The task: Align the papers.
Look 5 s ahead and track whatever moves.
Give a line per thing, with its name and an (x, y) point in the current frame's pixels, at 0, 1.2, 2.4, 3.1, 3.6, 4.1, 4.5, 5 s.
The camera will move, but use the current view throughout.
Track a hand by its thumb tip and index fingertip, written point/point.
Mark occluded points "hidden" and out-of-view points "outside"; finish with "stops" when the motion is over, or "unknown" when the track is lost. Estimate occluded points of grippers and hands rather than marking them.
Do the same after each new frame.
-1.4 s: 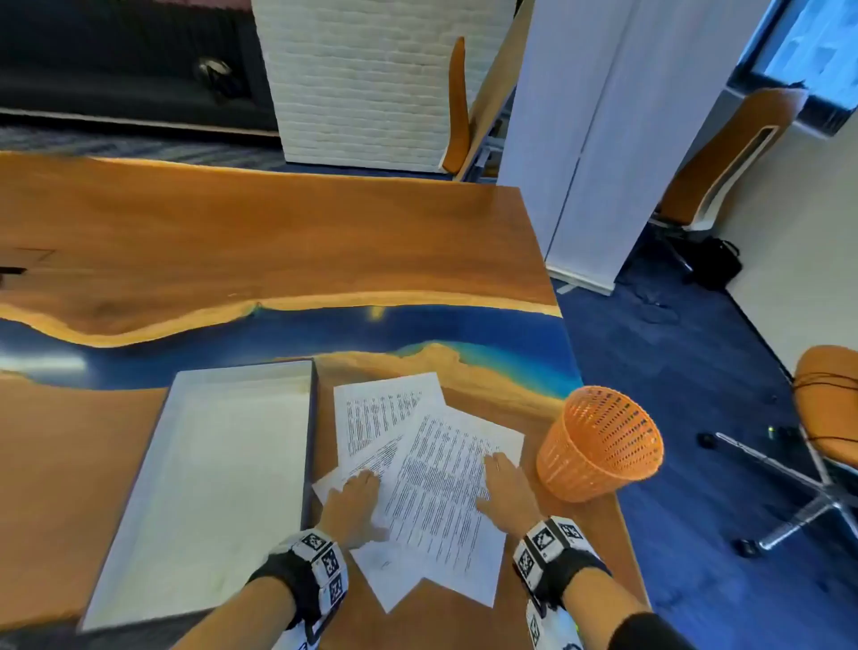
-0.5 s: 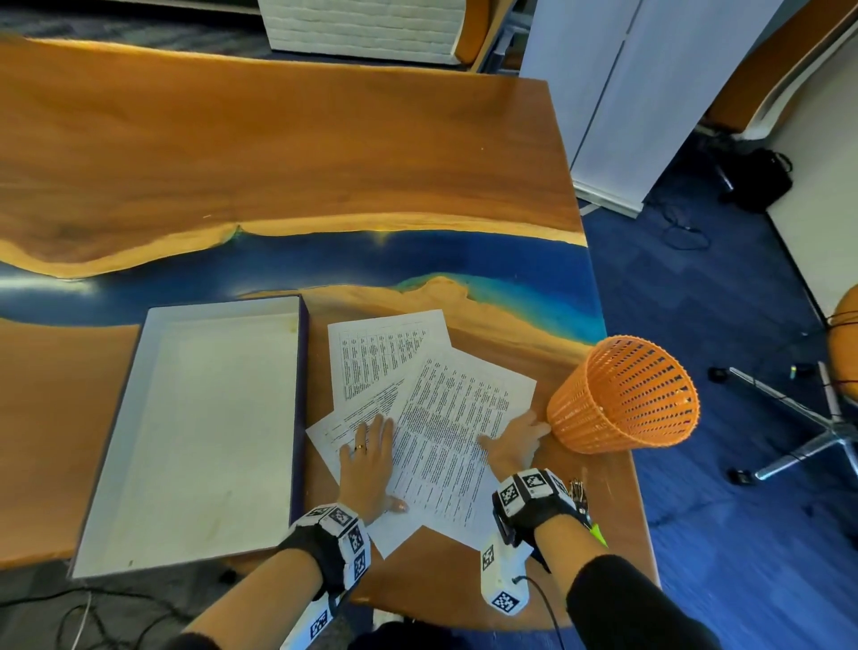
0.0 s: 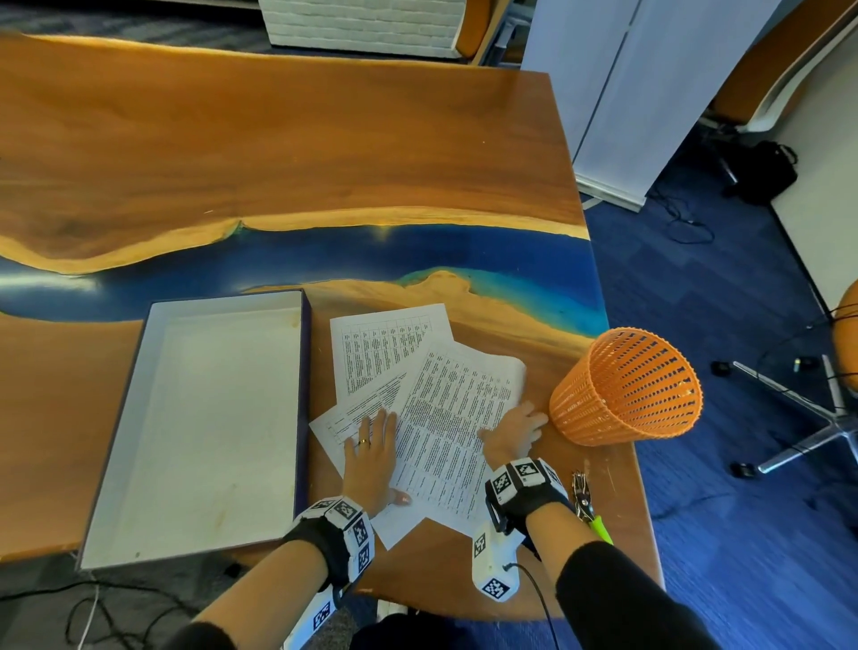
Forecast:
printed paper sheet: (452, 429) (458, 423) (469, 411) (431, 346) (429, 364) (411, 315) (414, 286) (377, 281)
printed paper sheet: (365, 409) (384, 481) (341, 341) (348, 295) hidden hidden hidden hidden
left hand: (412, 495)/(387, 409) (411, 401)/(398, 391) (286, 327)/(279, 315) (368, 346)/(373, 316) (366, 313)/(383, 319) (361, 309)/(355, 282) (366, 314)/(347, 282) (337, 294)/(334, 278)
right hand: (476, 430)/(520, 413) (526, 397)/(524, 377) (537, 362)/(525, 363) (521, 297)/(521, 311) (496, 298)/(493, 303) (474, 300)/(483, 284) (457, 313)/(469, 290) (453, 302)/(454, 289)

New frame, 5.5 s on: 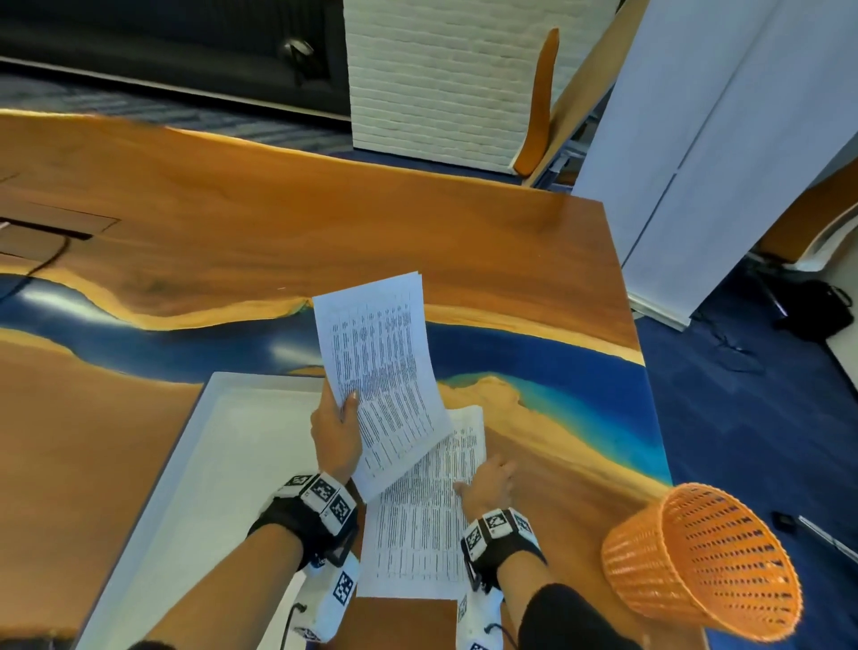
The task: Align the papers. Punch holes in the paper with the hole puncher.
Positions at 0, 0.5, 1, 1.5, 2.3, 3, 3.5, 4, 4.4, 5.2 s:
printed paper sheet: (381, 379) (358, 369) (387, 393) hidden hidden hidden hidden hidden hidden hidden
printed paper sheet: (422, 512) (481, 530) (532, 425) (488, 475) (506, 448) (522, 549) (555, 629) (522, 586) (446, 472) (467, 468)
left hand: (351, 390)/(348, 376) (329, 379)/(322, 363) (355, 394)/(352, 372) (395, 378)/(427, 397) (434, 427)/(428, 394) (445, 505)/(444, 464) (481, 559)/(476, 510) (456, 521)/(449, 475) (394, 439)/(383, 394) (416, 429)/(407, 391)
right hand: (457, 486)/(491, 465) (539, 478)/(532, 465) (567, 386)/(560, 408) (542, 399)/(545, 393) (548, 448)/(543, 431) (571, 532)/(569, 511) outside outside (474, 601)/(476, 608) (416, 629)/(413, 624)

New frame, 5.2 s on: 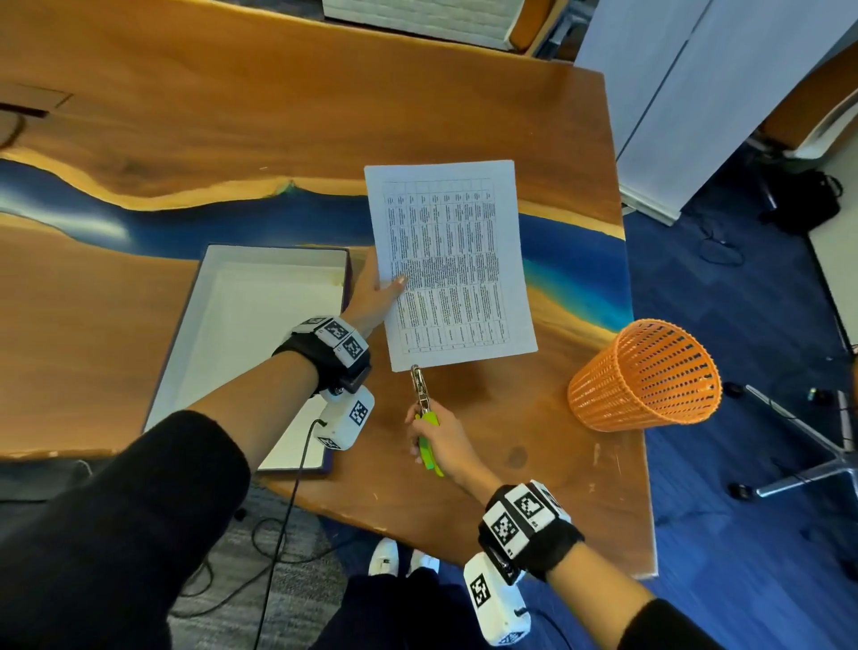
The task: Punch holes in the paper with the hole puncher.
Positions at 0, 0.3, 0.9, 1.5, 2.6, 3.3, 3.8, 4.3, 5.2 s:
printed paper sheet: (450, 265) (450, 269) (448, 278) (450, 278) (438, 280) (440, 279) (438, 281) (434, 278) (428, 275)
green-handled hole puncher: (426, 420) (425, 422) (415, 424) (418, 420) (412, 410) (415, 413) (416, 418) (415, 412) (417, 408)
left hand: (407, 279)/(397, 248) (407, 285)/(399, 252) (406, 292)/(395, 257) (410, 294)/(398, 259) (399, 296)/(386, 263) (401, 298)/(387, 266) (399, 300)/(385, 267) (394, 297)/(382, 267) (387, 294)/(373, 268)
right hand: (413, 430)/(409, 425) (411, 429)/(410, 426) (410, 434)/(411, 428) (413, 436)/(414, 430) (412, 446)/(414, 431) (413, 448)/(414, 432) (416, 452)/(411, 431) (415, 435)/(413, 373) (417, 440)/(405, 365)

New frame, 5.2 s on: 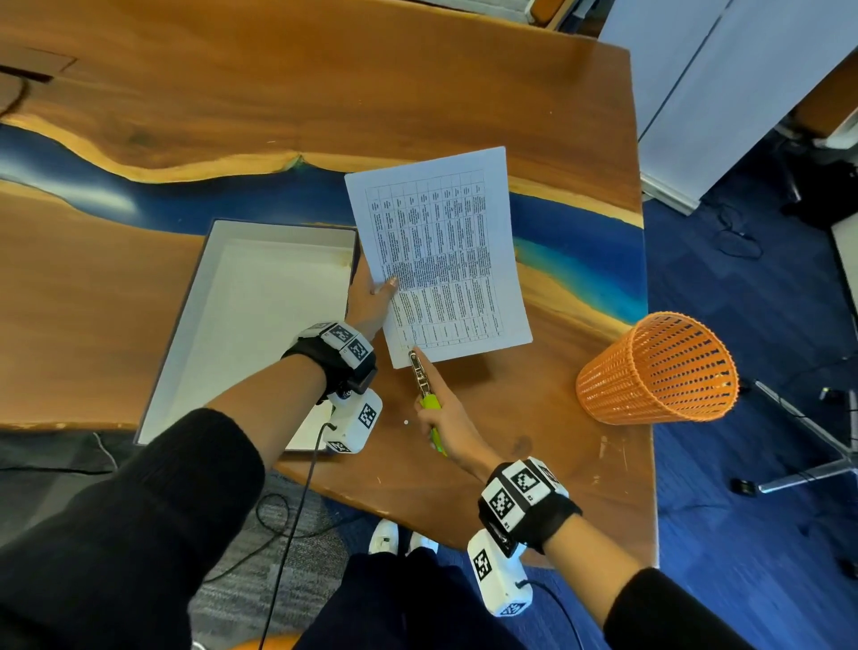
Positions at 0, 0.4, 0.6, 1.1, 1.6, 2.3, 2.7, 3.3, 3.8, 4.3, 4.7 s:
green-handled hole puncher: (428, 399) (442, 404) (451, 402) (460, 401) (464, 398) (467, 398) (466, 399) (463, 393) (465, 396) (467, 393) (476, 392)
right hand: (423, 427)/(413, 351) (434, 430)/(429, 357) (442, 425)/(439, 360) (450, 423)/(448, 362) (452, 419)/(454, 372) (458, 424)/(455, 405) (456, 427)/(456, 407) (452, 416)/(462, 367) (451, 413)/(458, 347) (456, 414)/(458, 346) (462, 408)/(470, 347)

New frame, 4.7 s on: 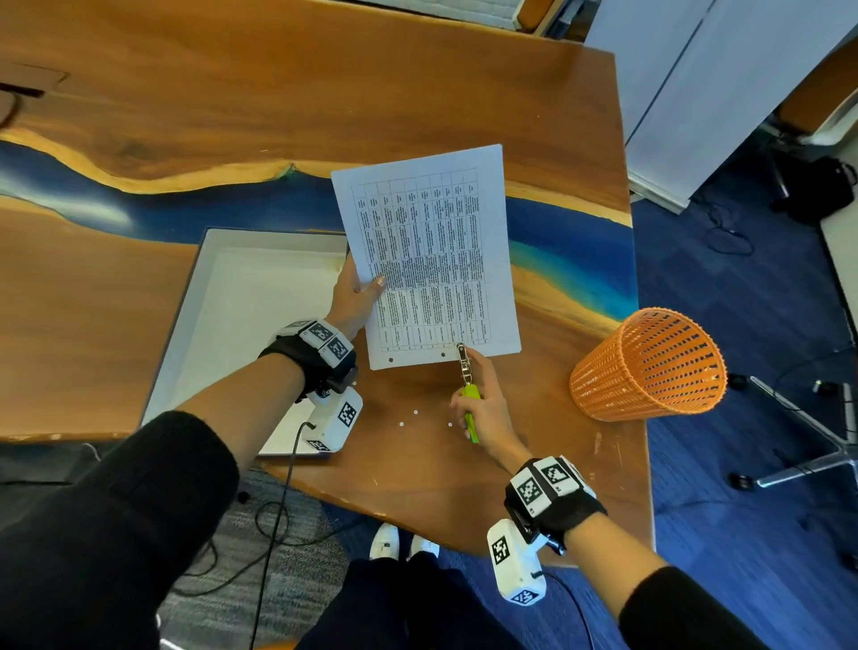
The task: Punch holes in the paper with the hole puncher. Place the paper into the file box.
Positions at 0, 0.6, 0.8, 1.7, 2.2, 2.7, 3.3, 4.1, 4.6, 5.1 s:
printed paper sheet: (426, 257) (416, 259) (417, 259) (422, 260) (420, 259) (423, 265) (416, 268) (455, 278) (465, 272) (472, 273)
green-handled hole puncher: (469, 391) (489, 389) (490, 387) (495, 389) (495, 387) (497, 389) (539, 410) (561, 421) stops
left hand: (387, 279)/(372, 249) (377, 278)/(365, 249) (378, 278)/(364, 248) (384, 277)/(370, 249) (383, 276)/(369, 250) (383, 281)/(370, 251) (374, 283)/(362, 252) (405, 284)/(403, 252) (411, 280)/(418, 254) (396, 273)/(401, 263)
right hand: (456, 409)/(462, 347) (479, 409)/(485, 357) (483, 411)/(493, 370) (482, 415)/(486, 395) (483, 402)/(510, 337) (489, 408)/(495, 345) (528, 421)/(544, 415) (521, 302)/(557, 275) (531, 309)/(530, 296) (528, 310)/(534, 291)

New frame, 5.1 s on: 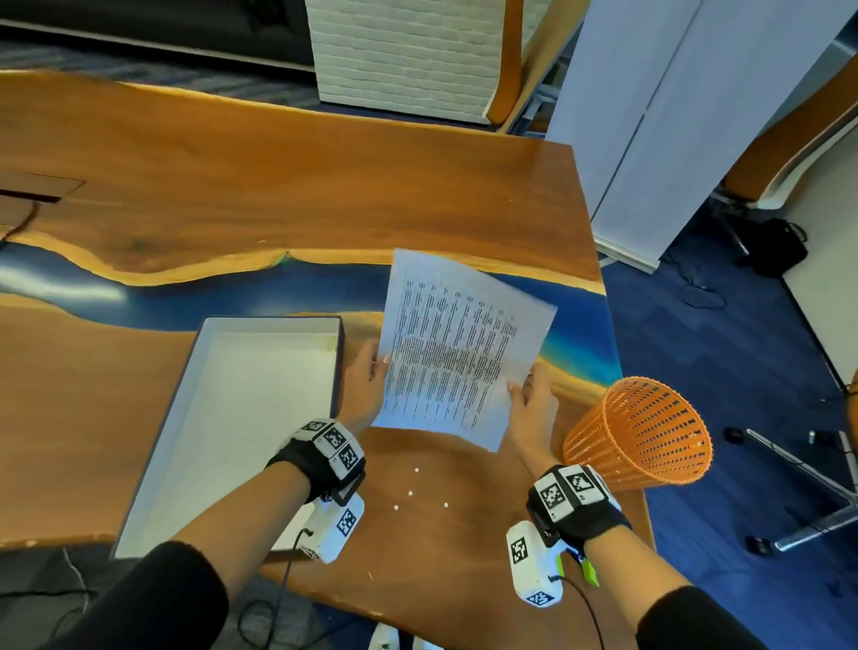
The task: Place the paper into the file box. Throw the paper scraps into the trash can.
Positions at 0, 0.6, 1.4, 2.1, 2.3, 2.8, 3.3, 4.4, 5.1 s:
printed paper sheet: (459, 351) (271, 402) (249, 438) stops
left hand: (386, 355)/(391, 345) (187, 409)/(201, 402) (282, 413)/(277, 382) (459, 500)/(448, 418) (473, 479)/(451, 414) (474, 478)/(452, 416) (474, 480)/(452, 417) (506, 491)/(487, 461) (458, 512)/(458, 435)
right hand: (514, 386)/(518, 367) (332, 405)/(326, 397) (362, 426)/(358, 396) (501, 459)/(498, 441) (496, 455)/(492, 449) (492, 453)/(491, 453) (493, 450)/(495, 448) (641, 421)/(640, 417) (587, 412)/(585, 410)

